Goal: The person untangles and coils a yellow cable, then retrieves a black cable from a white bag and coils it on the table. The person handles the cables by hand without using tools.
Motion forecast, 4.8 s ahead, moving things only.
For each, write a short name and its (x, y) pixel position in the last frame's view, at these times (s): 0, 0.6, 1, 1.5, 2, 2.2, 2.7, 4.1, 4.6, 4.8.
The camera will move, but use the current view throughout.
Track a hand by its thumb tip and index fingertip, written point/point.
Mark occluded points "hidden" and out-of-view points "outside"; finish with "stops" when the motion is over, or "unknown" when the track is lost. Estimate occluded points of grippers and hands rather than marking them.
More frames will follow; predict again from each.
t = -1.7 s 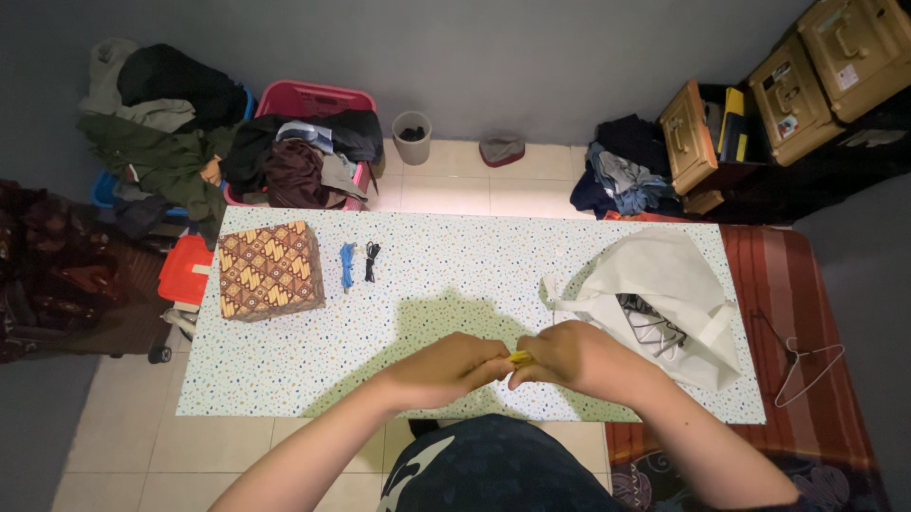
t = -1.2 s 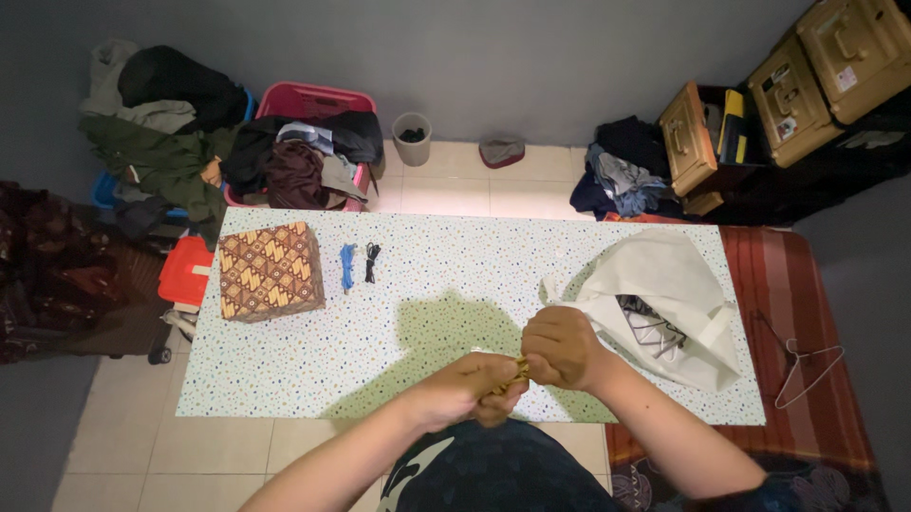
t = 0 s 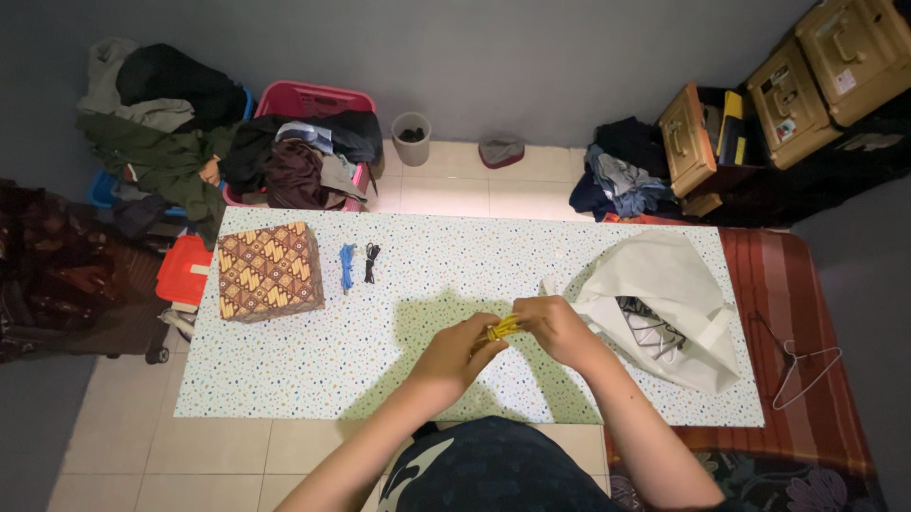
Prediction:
yellow cable: (503, 329) (489, 305) (479, 312) (465, 303) (431, 291) (414, 294) (388, 289) (390, 259) stops
left hand: (505, 347)/(499, 327) (488, 327)/(480, 313) (468, 313)/(482, 319) (456, 312)/(467, 312) (450, 321)/(439, 304) (435, 319)/(425, 305) (393, 285)/(396, 279) (437, 328)/(440, 309) (479, 328)/(481, 324) (496, 341)/(473, 345)
right hand: (515, 310)/(527, 328) (545, 285)/(499, 297) (494, 320)/(486, 311) (478, 319)/(472, 313) (459, 312)/(455, 307) (451, 315)/(440, 313) (456, 316)/(448, 305) (487, 338)/(490, 321) (520, 351)/(523, 347) (536, 361)/(540, 376)

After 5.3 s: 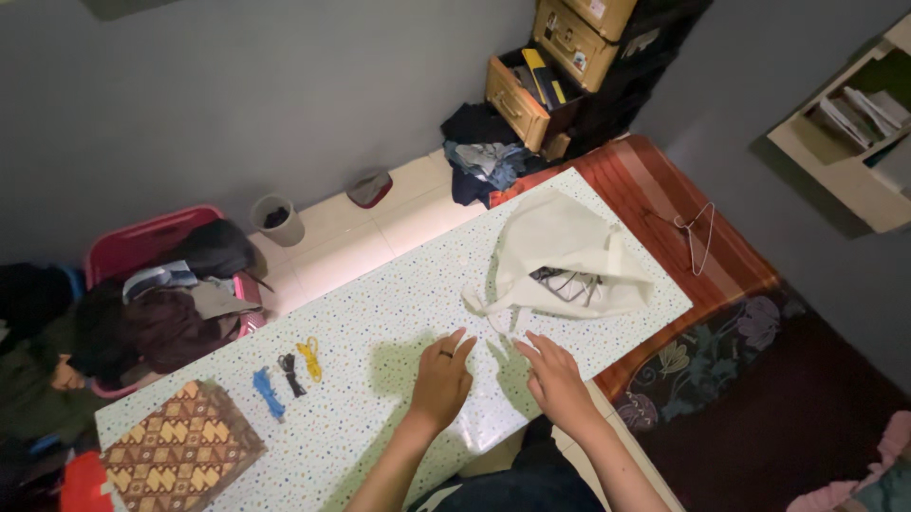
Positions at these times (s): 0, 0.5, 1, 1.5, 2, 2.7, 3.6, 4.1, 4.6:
long black cable: hidden hidden hidden hidden hidden (537, 305) (594, 317) (536, 315) (521, 314)
tangle of gray and black cables: (568, 284) (568, 284) (568, 284) (568, 284) (568, 284) (568, 284) (568, 284) (586, 317) (586, 315)
white tote bag: (559, 260) (559, 260) (559, 260) (538, 294) (533, 285) (544, 284) (549, 283) (554, 285) (564, 286)
left hand: (463, 371)/(471, 340) (506, 364)/(505, 341) (518, 360)/(519, 334) (553, 373)/(555, 362) (545, 349)/(546, 343) (550, 314)/(551, 309) (617, 330)/(629, 354) (530, 303)/(554, 319) (498, 304)/(505, 288)
right hand: (532, 378)/(520, 343) (558, 374)/(551, 342) (557, 372)/(553, 345) (573, 358)/(566, 342) (575, 352)/(568, 326) (585, 333)/(583, 316) (575, 315)/(563, 312) (591, 320)/(589, 310) (603, 328)/(594, 317)

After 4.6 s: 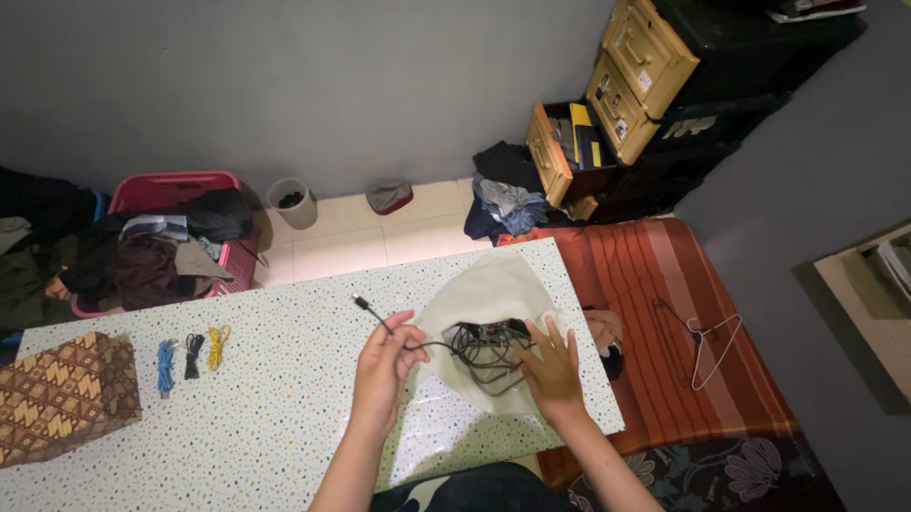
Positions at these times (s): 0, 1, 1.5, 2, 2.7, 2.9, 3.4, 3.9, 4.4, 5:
long black cable: (424, 344) (443, 358) (439, 346) (460, 365) (406, 308) (406, 305) (429, 399) (458, 375) (458, 323) (460, 323)
tangle of gray and black cables: (487, 354) (479, 339) (473, 346) (470, 343) (483, 353) (483, 353) (483, 353) (483, 353) (483, 353) (467, 365)
left hand: (399, 331)/(413, 316) (484, 388)/(475, 361) (435, 356)/(425, 350) (460, 379)/(451, 368) (284, 338)/(282, 340) (319, 356)/(316, 356) (417, 355)/(411, 341) (463, 392)/(463, 377) (435, 347)/(436, 343) (453, 334)/(460, 327)
right hand: (527, 369)/(517, 356) (487, 386)/(474, 370) (498, 363)/(500, 341) (488, 349)/(485, 329) (561, 326)/(557, 317) (541, 335)/(537, 324) (517, 343)/(510, 333) (530, 332)/(524, 323) (530, 334)/(530, 325) (490, 349)/(493, 334)

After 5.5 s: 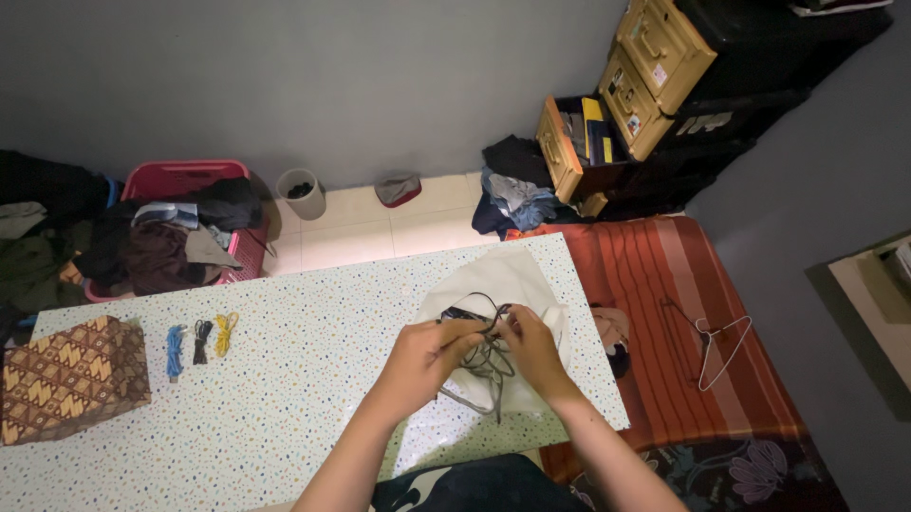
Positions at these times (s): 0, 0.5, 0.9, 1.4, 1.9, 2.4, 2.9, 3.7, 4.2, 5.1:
long black cable: (480, 327) (456, 309) (409, 277) (412, 244) (384, 285) (359, 283) (362, 284) (423, 322) (449, 334) (406, 293)
tangle of gray and black cables: (481, 366) (472, 360) (473, 357) (476, 357) (476, 357) (482, 350) (480, 343) (478, 350) (485, 360) (485, 360)
white tote bag: (494, 313) (494, 313) (494, 313) (494, 313) (494, 313) (494, 313) (494, 313) (510, 318) stops
left hand: (476, 343)/(483, 329) (435, 330)/(445, 318) (346, 309)/(359, 301) (331, 301)/(330, 292) (358, 306)/(369, 306) (337, 307)/(350, 305) (337, 309)/(350, 308) (401, 335)/(407, 328) (424, 352)/(428, 338) (353, 392)/(334, 359)
right hand: (500, 324)/(504, 316) (485, 340)/(479, 323) (496, 321)/(495, 314) (553, 276)/(539, 272) (486, 333)/(479, 330) (499, 374)/(499, 373) (499, 352)/(507, 313) (464, 365)/(474, 322) (514, 325)/(492, 348) (503, 321)/(485, 341)

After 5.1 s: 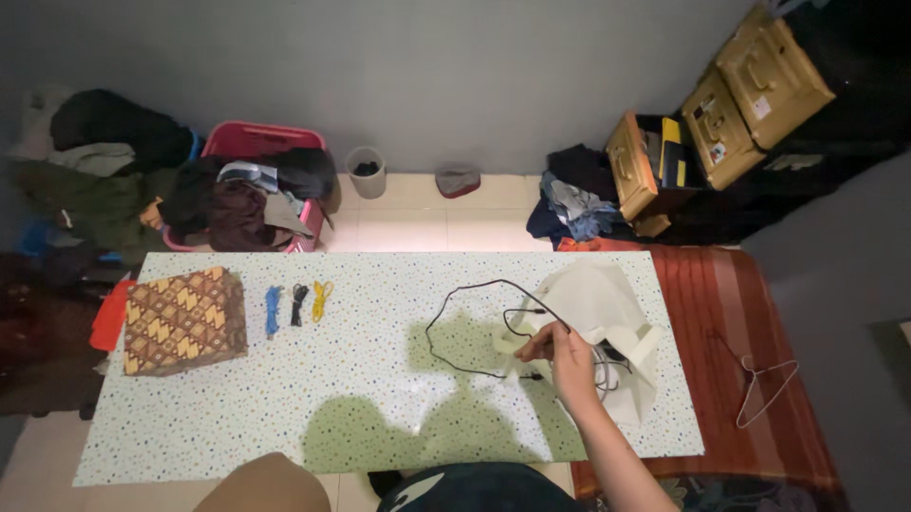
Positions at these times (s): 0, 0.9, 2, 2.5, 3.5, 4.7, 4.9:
long black cable: (463, 287) (445, 333) (388, 318) (384, 326) (384, 349) (420, 363) (424, 362)
left hand: (439, 379)/(422, 345) (451, 401)/(405, 314) (289, 343)/(287, 339) (313, 344)/(322, 337) (327, 361)/(332, 338) (387, 381)/(381, 373) (397, 380)/(397, 360)
right hand: (559, 325)/(537, 343) (490, 343)/(474, 351) (528, 333)/(503, 349) (482, 353)/(458, 374) (450, 362)/(430, 384) (457, 362)/(439, 384) (454, 363)/(435, 390)

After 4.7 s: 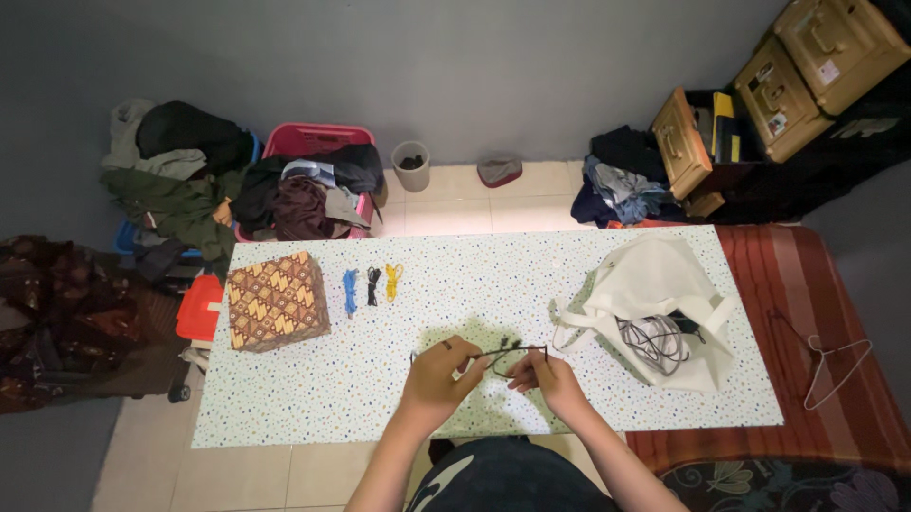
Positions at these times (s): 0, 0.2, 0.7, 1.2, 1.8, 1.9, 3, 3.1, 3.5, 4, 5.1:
long black cable: (505, 350) (511, 348) (494, 344) (450, 294) (443, 298) (442, 295) (431, 262) (431, 261) (439, 262) (456, 274) (461, 282)
left hand: (487, 364)/(480, 357) (495, 364)/(493, 345) (489, 348)/(476, 344) (416, 303)/(400, 299) (385, 314)/(387, 303) (381, 317)/(382, 306) (366, 323)/(378, 322) (372, 321)/(383, 317) (393, 323)/(403, 320) (410, 336)/(410, 333) (492, 354)/(510, 329)
right hand: (535, 351)/(515, 372) (535, 351)/(514, 377) (531, 350)/(529, 357) (560, 330)/(559, 324) (592, 310)/(571, 329) (595, 309)/(568, 331) (557, 338)/(537, 349) (555, 340)/(533, 350) (566, 336)/(550, 367) (558, 343)/(531, 336) (535, 375)/(524, 360)

